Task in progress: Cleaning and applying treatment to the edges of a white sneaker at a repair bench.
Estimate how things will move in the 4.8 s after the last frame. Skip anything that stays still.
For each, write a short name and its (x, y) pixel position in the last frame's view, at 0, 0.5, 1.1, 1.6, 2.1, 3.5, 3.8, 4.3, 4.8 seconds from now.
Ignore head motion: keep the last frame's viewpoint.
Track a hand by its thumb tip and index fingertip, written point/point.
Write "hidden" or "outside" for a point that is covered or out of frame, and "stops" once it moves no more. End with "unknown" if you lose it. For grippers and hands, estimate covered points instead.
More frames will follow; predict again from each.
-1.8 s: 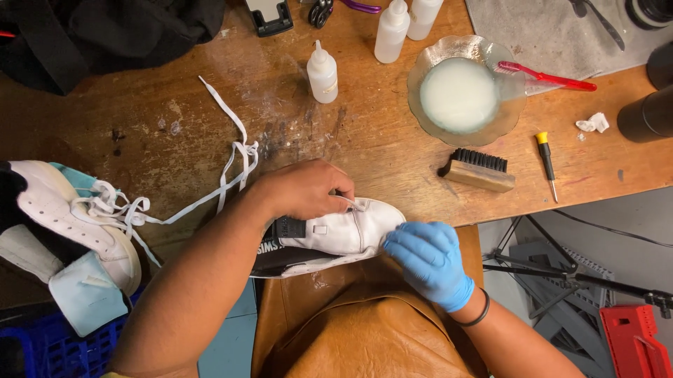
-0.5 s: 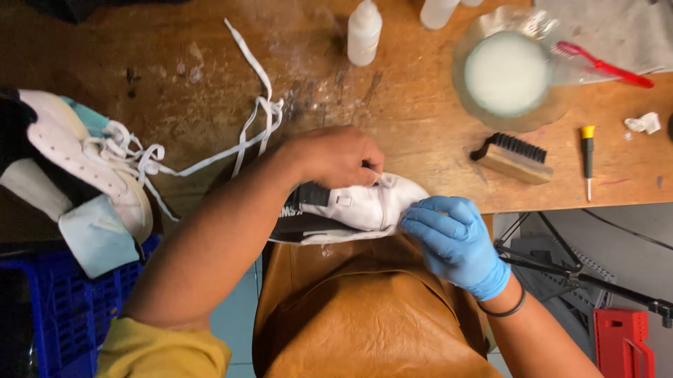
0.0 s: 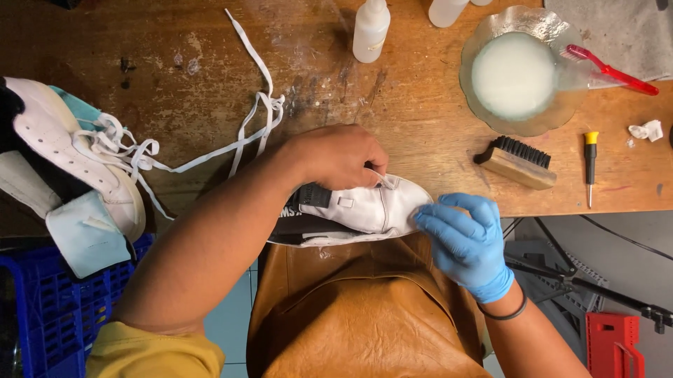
white unlaced sneaker with black lining: (343, 212) (342, 213) (340, 213) (339, 214) (343, 213) (356, 274) (357, 268) (414, 275) (400, 269)
small white cotton wad: hidden hidden hidden hidden hidden (425, 191) (462, 190) (443, 189) hidden
left hand: (377, 182)/(376, 183) (377, 179)/(375, 181) (375, 181)/(374, 182) (374, 180)/(371, 183) (375, 179)/(372, 181) (423, 254)/(414, 202) (409, 232)/(412, 199) (401, 196)/(400, 171) (373, 183)/(380, 169)
right hand: (426, 221)/(415, 221) (400, 209)/(395, 213) (419, 211)/(413, 209) (412, 215)/(400, 214) (436, 244)/(410, 236) (437, 190)/(431, 188) (474, 192)/(465, 192) (458, 189)/(451, 191) (393, 208)/(392, 211)

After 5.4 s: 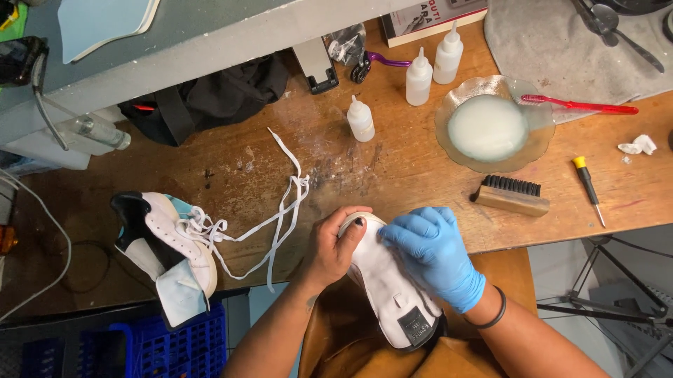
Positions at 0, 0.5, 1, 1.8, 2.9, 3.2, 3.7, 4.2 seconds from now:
white unlaced sneaker with black lining: (392, 285) (395, 284) (395, 287) (393, 290) (375, 321) (381, 319) (393, 332) (377, 314)
small white cotton wad: hidden hidden hidden hidden (437, 259) (439, 253) (416, 271) (427, 277)
left hand: (357, 219)/(371, 212) (361, 218)/(375, 209) (339, 215)/(380, 210) (335, 217)/(376, 214) (338, 215)/(364, 216) (337, 226)/(347, 221) (330, 242)/(315, 268) (335, 235)/(347, 212)
right hand: (386, 233)/(387, 238) (384, 240)/(384, 241) (391, 227)/(381, 226) (403, 245)/(393, 237) (458, 267)/(440, 249) (448, 256)/(441, 255) (423, 268)/(415, 271) (434, 277)/(426, 270)

